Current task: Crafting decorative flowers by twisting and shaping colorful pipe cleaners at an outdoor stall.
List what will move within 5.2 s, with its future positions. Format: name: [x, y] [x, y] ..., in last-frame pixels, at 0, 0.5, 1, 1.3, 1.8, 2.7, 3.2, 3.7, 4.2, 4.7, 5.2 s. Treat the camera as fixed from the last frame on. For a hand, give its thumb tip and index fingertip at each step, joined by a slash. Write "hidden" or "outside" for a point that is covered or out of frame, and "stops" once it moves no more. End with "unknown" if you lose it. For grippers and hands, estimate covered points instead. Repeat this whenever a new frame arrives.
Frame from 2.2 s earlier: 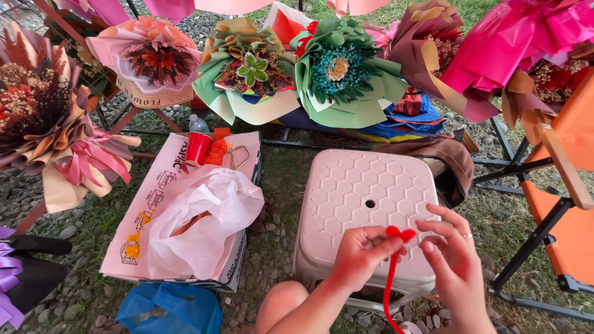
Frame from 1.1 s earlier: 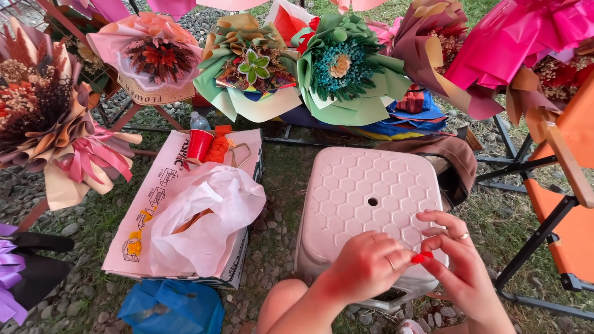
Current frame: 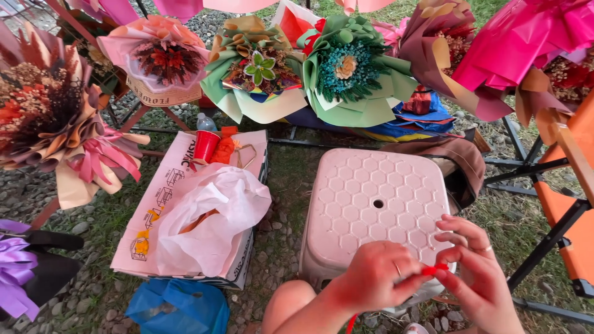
red pipe cleaner flower: [432, 270] [402, 236] [406, 242] [410, 242] [418, 234] [401, 232] [409, 251] [408, 266] [408, 264] [409, 262] [417, 275]
left hand: [431, 276]/[420, 276] [403, 244]/[402, 238] [407, 249]/[405, 238] [400, 245]/[403, 245] [411, 244]/[416, 236] [406, 240]/[407, 231] [417, 258]/[421, 254] [410, 272]/[415, 276] [413, 271]/[411, 272] [413, 270]/[415, 269] [421, 276]/[429, 280]
right hand: [439, 270]/[436, 270] [411, 259]/[402, 242] [425, 259]/[418, 253] [430, 254]/[430, 252] [432, 241]/[425, 231] [411, 244]/[409, 228] [423, 247]/[424, 250] [425, 264]/[415, 264] [421, 267]/[419, 264] [420, 264]/[412, 249] [431, 275]/[428, 276]

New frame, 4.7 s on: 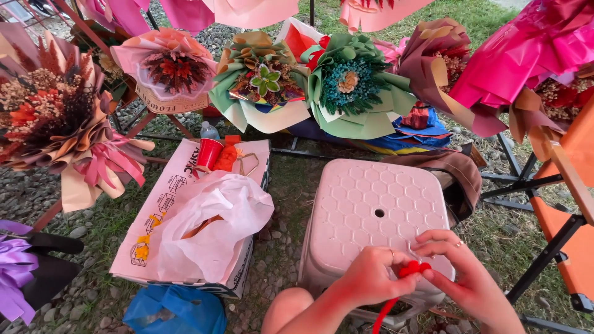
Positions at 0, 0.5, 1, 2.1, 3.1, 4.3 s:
red pipe cleaner flower: [413, 269] [421, 282] [421, 272] [405, 240] [401, 234] [397, 234]
left hand: [417, 277]/[418, 277] [425, 283]/[432, 287] [425, 276]/[411, 283] [400, 237]/[397, 232] [404, 239]/[409, 238] [402, 236]/[405, 234]
right hand: [423, 271]/[416, 257] [434, 282]/[431, 284] [432, 271]/[430, 273] [422, 253]/[425, 246] [414, 251]/[412, 246] [426, 242]/[410, 239]

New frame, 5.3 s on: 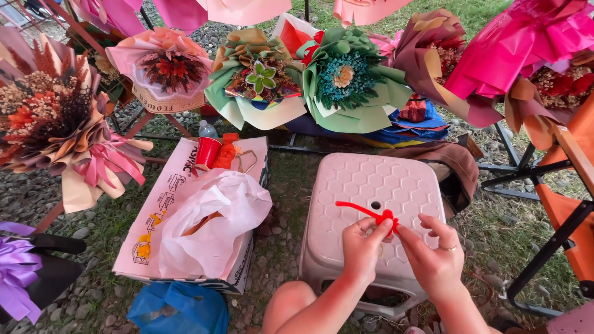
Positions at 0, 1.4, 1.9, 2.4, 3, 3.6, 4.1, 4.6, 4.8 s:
red pipe cleaner flower: [386, 221] [404, 225] [410, 246] [409, 247] [405, 237] [412, 235] [414, 238] [389, 222] [387, 221]
left hand: [390, 220]/[392, 224] [402, 228]/[388, 216] [414, 252]/[413, 243] [414, 257]/[410, 242] [415, 245]/[402, 241] [413, 239]/[407, 235] [414, 243]/[411, 240] [388, 226]/[384, 224] [388, 225]/[382, 223]
right hand: [407, 229]/[401, 228] [416, 224]/[407, 225] [415, 235]/[419, 225] [423, 239]/[423, 236] [422, 232]/[421, 224] [429, 227]/[429, 229] [429, 230]/[428, 229] [456, 192]/[448, 160] [448, 172]/[442, 143]

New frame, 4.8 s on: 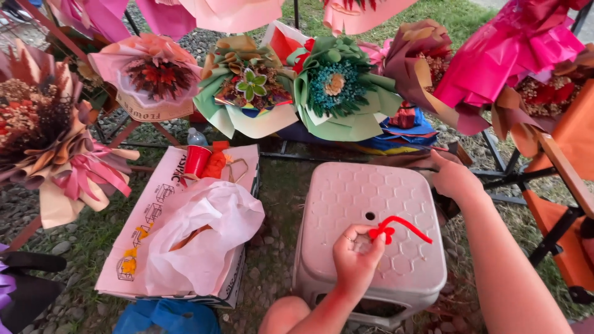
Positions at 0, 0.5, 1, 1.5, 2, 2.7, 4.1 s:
red pipe cleaner flower: [382, 231] [378, 228] [393, 247] [400, 253] [400, 251] [386, 234] [397, 253]
left hand: [383, 235]/[377, 233] [378, 231]/[373, 228] [398, 253]/[395, 244] [404, 257]/[402, 256] [404, 254]/[402, 253] [388, 237]/[389, 239] [404, 255]/[404, 259]
right hand: [440, 178]/[433, 150] [425, 175]/[422, 169] [402, 250]/[399, 244] [411, 245]/[406, 242] [412, 244]/[405, 239] [401, 241]/[397, 235] [404, 246]/[401, 245]

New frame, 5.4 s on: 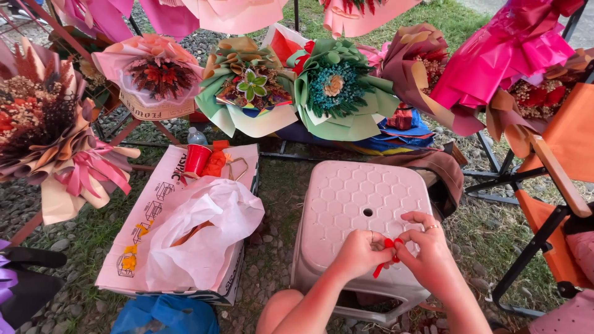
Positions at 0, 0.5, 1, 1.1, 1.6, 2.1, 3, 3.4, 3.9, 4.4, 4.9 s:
red pipe cleaner flower: [391, 248] [390, 245] [389, 243] [387, 241] [384, 239] [396, 249] [395, 237] [392, 270] [390, 246] [373, 222] [381, 243]
left hand: [397, 251]/[394, 257] [395, 245]/[395, 249] [392, 244]/[390, 248] [389, 243]/[388, 247] [386, 242]/[375, 251] [402, 248]/[399, 251] [393, 244]/[392, 241] [394, 271]/[399, 270] [397, 249]/[392, 252] [375, 220]/[373, 219] [386, 250]/[387, 245]
right hand: [398, 246]/[399, 248] [399, 239]/[398, 236] [472, 220]/[467, 203] [458, 211]/[445, 207] [395, 236]/[398, 242] [402, 239]/[405, 243] [400, 238]/[402, 242] [401, 260]/[399, 267] [397, 241]/[395, 241] [381, 235]/[376, 230] [396, 246]/[390, 247]

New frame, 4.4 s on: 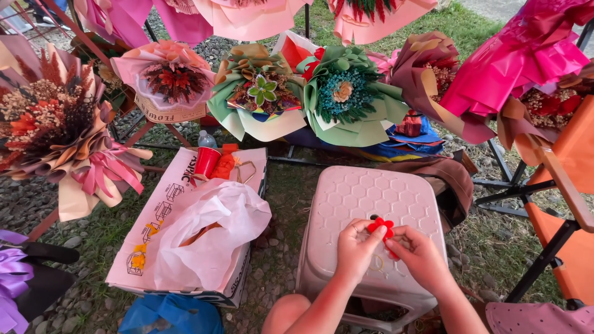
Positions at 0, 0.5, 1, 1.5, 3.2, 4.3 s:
red pipe cleaner flower: [381, 228] [388, 250] [396, 258] [391, 252] [393, 247] [386, 231]
left hand: [383, 227]/[381, 226] [393, 257]/[394, 252] [401, 257]/[401, 255] [391, 248]/[395, 252] [397, 252]/[401, 246] [391, 234]/[394, 229]
right hand: [388, 242]/[384, 237] [404, 253]/[398, 254] [408, 256]/[408, 257] [405, 252]/[401, 251] [407, 241]/[397, 241] unknown

